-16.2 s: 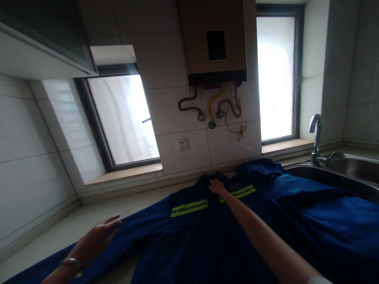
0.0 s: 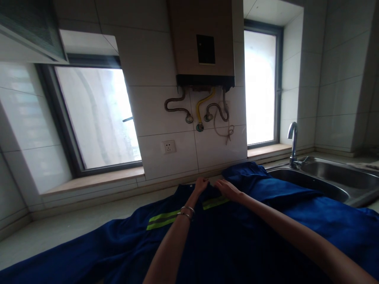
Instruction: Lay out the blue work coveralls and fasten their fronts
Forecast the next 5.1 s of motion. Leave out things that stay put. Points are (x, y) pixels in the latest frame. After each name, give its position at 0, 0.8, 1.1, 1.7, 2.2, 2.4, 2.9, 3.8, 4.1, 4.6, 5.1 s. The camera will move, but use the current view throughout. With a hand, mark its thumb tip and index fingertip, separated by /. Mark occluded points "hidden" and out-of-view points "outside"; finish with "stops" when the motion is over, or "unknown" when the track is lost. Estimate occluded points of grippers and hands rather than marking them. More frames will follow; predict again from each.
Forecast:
left hand: (209, 178)/(207, 183) (201, 173)/(201, 177) (193, 184)/(190, 180) (183, 196)/(181, 193) (155, 217)/(157, 208) (155, 218)/(158, 209) (145, 220)/(144, 213) (156, 205)/(158, 196) (170, 198)/(174, 199) (167, 189)/(170, 188) (170, 190)/(172, 190)
right hand: (219, 187)/(215, 188) (211, 178)/(210, 180) (215, 175)/(212, 171) (198, 200)/(202, 192) unknown

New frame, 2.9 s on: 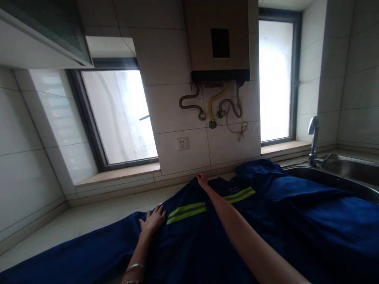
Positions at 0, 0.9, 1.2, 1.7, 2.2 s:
left hand: (165, 210)/(164, 205) (175, 197)/(176, 189) (189, 191)/(191, 192) (185, 183)/(187, 182) (188, 183)/(190, 183)
right hand: (196, 176)/(196, 179) (190, 180)/(190, 179) (194, 181)/(192, 174) (196, 185)/(190, 172) (193, 176)/(192, 171)

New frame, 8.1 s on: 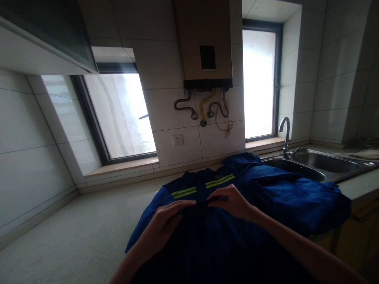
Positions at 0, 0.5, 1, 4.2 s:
left hand: (184, 213)/(195, 203) (185, 211)/(188, 212) (193, 218)/(196, 220) unknown
right hand: (209, 205)/(207, 201) (211, 207)/(211, 208) (215, 209)/(216, 207) (293, 168)/(296, 174)

